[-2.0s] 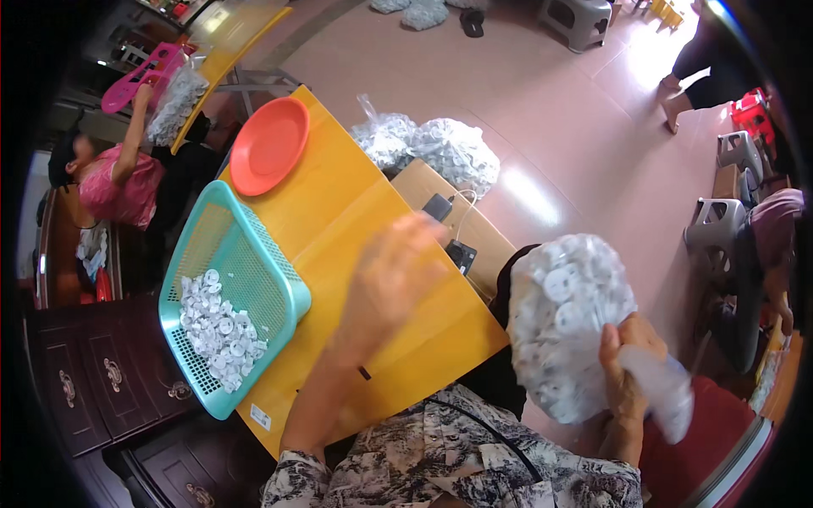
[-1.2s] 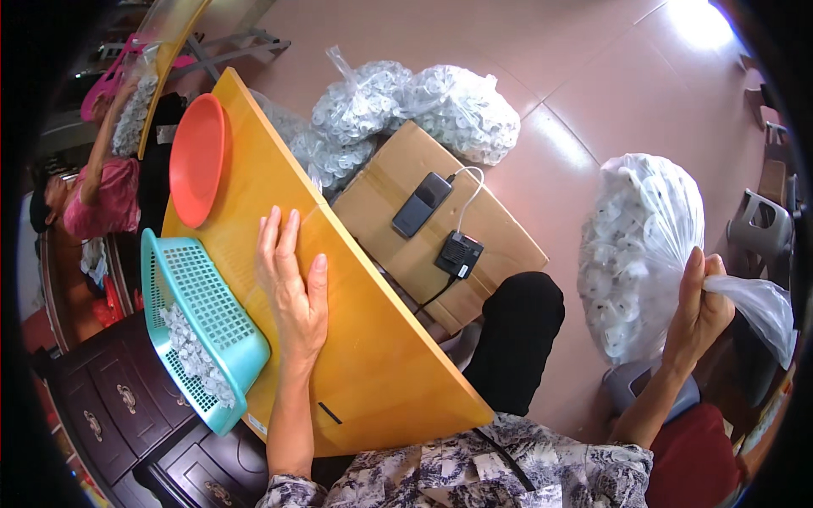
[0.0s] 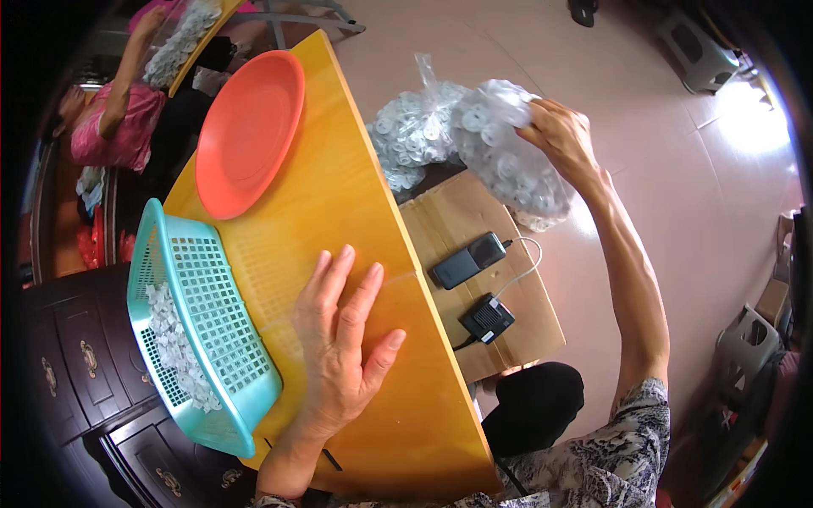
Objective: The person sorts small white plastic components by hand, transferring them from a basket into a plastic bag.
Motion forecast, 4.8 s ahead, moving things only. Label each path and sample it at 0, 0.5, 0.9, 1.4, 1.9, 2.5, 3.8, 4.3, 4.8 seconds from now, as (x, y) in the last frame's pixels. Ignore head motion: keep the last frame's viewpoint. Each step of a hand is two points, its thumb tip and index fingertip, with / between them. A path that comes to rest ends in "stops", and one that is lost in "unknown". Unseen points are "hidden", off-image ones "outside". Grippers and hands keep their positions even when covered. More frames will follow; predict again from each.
clear bag filled with white parts: (511, 150) (471, 130) (478, 130) (483, 134) (483, 134) hidden hidden hidden hidden
clear plastic bag: hidden hidden hidden hidden hidden hidden (402, 389) (372, 423) (358, 457)
right hand: (515, 125)/(532, 121) (473, 134)/(500, 98) (493, 158)/(511, 114) (496, 171)/(509, 127) (553, 278)/(569, 248) (540, 417)/(556, 379) unknown

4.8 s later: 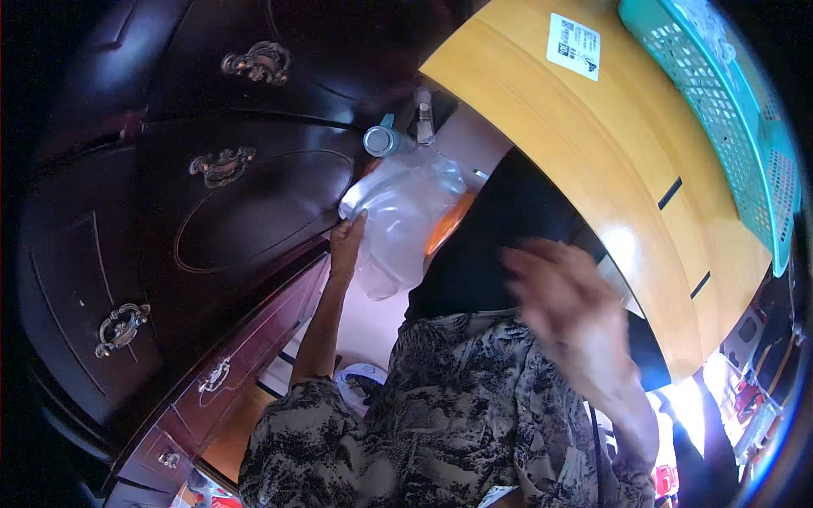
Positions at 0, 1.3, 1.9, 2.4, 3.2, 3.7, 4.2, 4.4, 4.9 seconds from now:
clear plastic bag: (396, 218) (372, 290) (468, 254) (519, 338) (721, 310) (749, 438) (747, 410) (736, 387) (752, 367)
left hand: (365, 211)/(370, 222) (400, 208)/(398, 192) (382, 261)/(423, 233) (509, 305)/(553, 235) unknown
right hand: (528, 300)/(519, 258) (415, 339)/(391, 326) (457, 375)/(430, 350) (585, 427)/(716, 443) (714, 375)/(715, 352) unknown

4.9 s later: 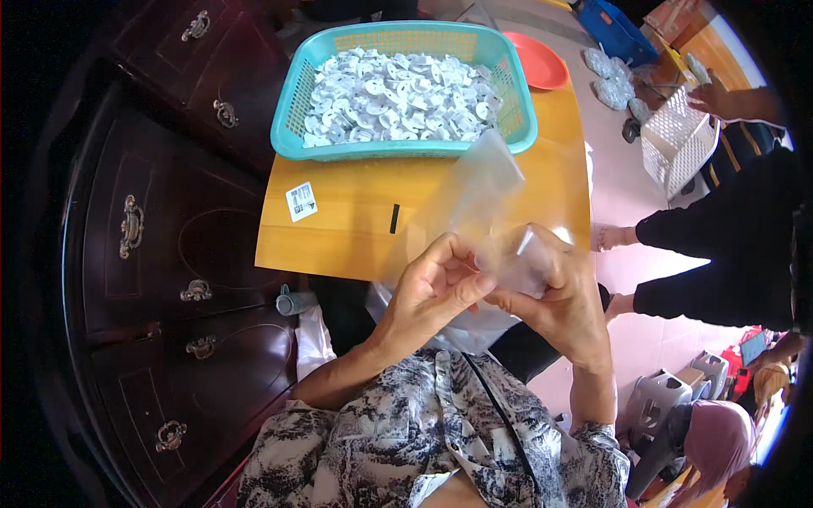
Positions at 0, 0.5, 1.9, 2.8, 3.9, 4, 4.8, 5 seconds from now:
clear plastic bag: (467, 241) (494, 245) (468, 239) (455, 243) (451, 214) (451, 219) (458, 214) (460, 206)
left hand: (485, 278)/(483, 266) (388, 226)/(415, 219) (384, 219)/(397, 209) (312, 215)/(345, 204) (363, 229)/(359, 199) (358, 224)/(353, 194) (358, 210)/(369, 180) (379, 202)/(380, 171)
right hand: (487, 295)/(500, 252) (565, 243)/(565, 227) (576, 225)/(587, 210) (584, 216)/(581, 202) (547, 252)/(562, 201) (550, 254)/(561, 207) (552, 215)/(552, 199) (548, 201)/(549, 195)

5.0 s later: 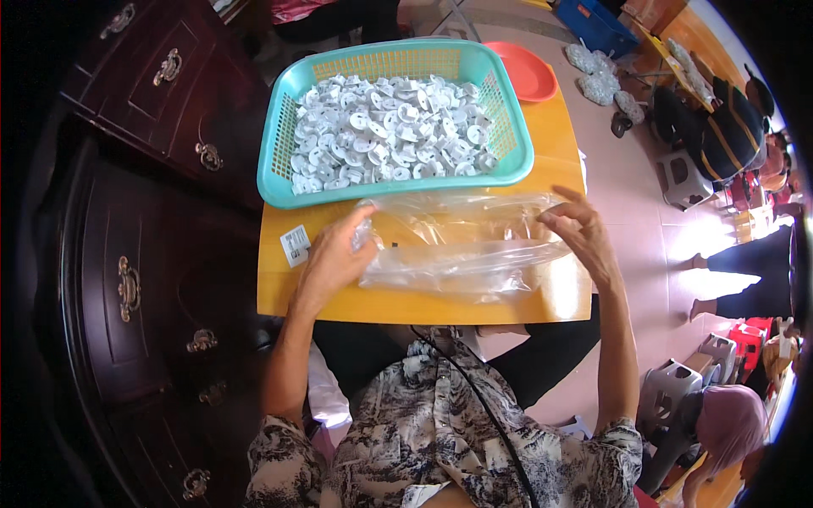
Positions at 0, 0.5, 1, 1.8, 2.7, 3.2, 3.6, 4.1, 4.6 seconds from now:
clear plastic bag: (457, 241) (444, 243) (447, 243) (447, 253) (444, 249) (439, 243) stops
small white round plastic component: hidden hidden hidden hidden hidden hidden hidden (431, 141) (434, 206)
left hand: (374, 242)/(372, 209) (377, 284)/(366, 227) (367, 255)/(376, 233) (447, 241)/(448, 205) (425, 221)/(423, 190) (425, 206)/(432, 190) (397, 151)/(405, 107) (397, 154)/(410, 112) (410, 137)/(402, 92)
right hand: (545, 223)/(544, 216) (468, 257)/(461, 214) (467, 250)/(470, 235) (475, 267)/(466, 249) (478, 221)/(474, 203) (456, 162)/(456, 142) (420, 152)/(420, 126) (427, 150)/(426, 130) (439, 221)/(440, 194)

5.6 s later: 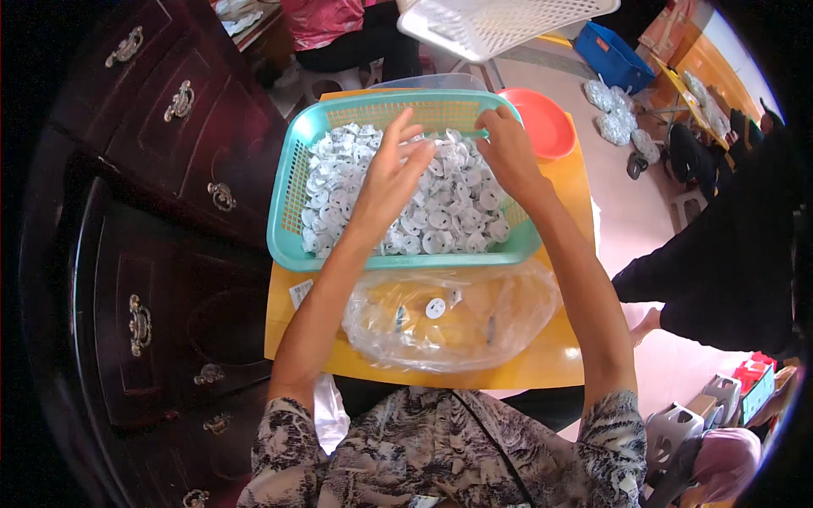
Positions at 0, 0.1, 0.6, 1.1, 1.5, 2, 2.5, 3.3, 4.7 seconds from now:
small white round plastic component: hidden hidden (454, 160) (455, 172) (478, 183) (475, 312) (479, 298) stops
small white round plastic component: hidden hidden hidden hidden (415, 179) (415, 182) (425, 191) (398, 232) hidden
left hand: (430, 143)/(406, 111) (421, 161)/(401, 121) (414, 181)/(409, 142) (425, 194)/(424, 159) (421, 196)/(421, 165) (420, 189)/(420, 165) (427, 206)/(431, 175) (396, 214)/(402, 218) (429, 322)/(434, 308)
right hand: (485, 141)/(478, 121) (486, 153)/(483, 135) (451, 177)/(445, 144) (450, 185)/(447, 162) (473, 198)/(468, 172) (470, 323)/(466, 299) (453, 220)/(453, 203) (455, 207)/(450, 205) (450, 214)/(458, 200)

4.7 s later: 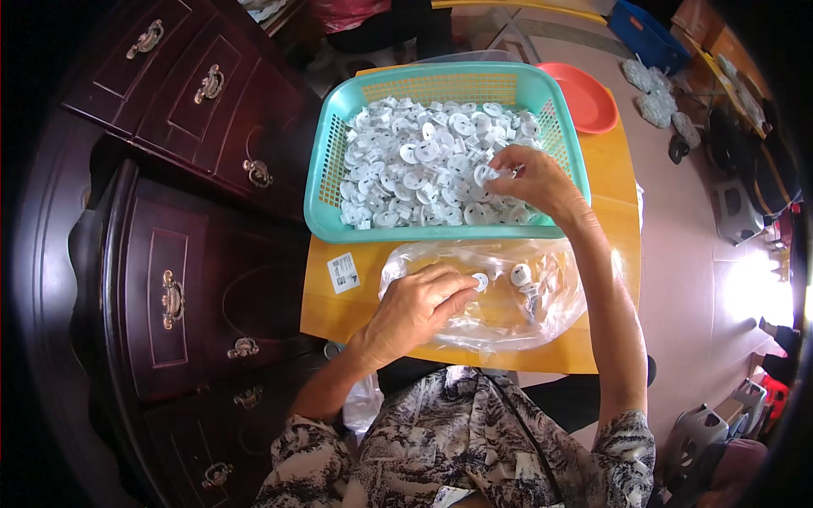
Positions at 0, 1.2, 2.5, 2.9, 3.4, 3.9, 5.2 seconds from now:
small white round plastic component: (486, 175) (486, 166) (488, 297) stops
small white round plastic component: hidden hidden (432, 157) (430, 154) (479, 260) (496, 274) (503, 267)
small white round plastic component: hidden hidden hidden (468, 150) (470, 152) (470, 155) (476, 166)
left hand: (469, 297)/(474, 282) (428, 179)/(431, 157) (436, 181)/(436, 151) (440, 179)/(438, 156) (480, 279)/(485, 254) (491, 304)/(503, 284) (444, 230)/(449, 204)
right hand: (491, 186)/(498, 172) (480, 169)/(482, 163) (517, 233)/(521, 228) (471, 159)/(464, 143) (471, 161)/(459, 148) (475, 158)/(467, 146) (497, 163)/(494, 165)

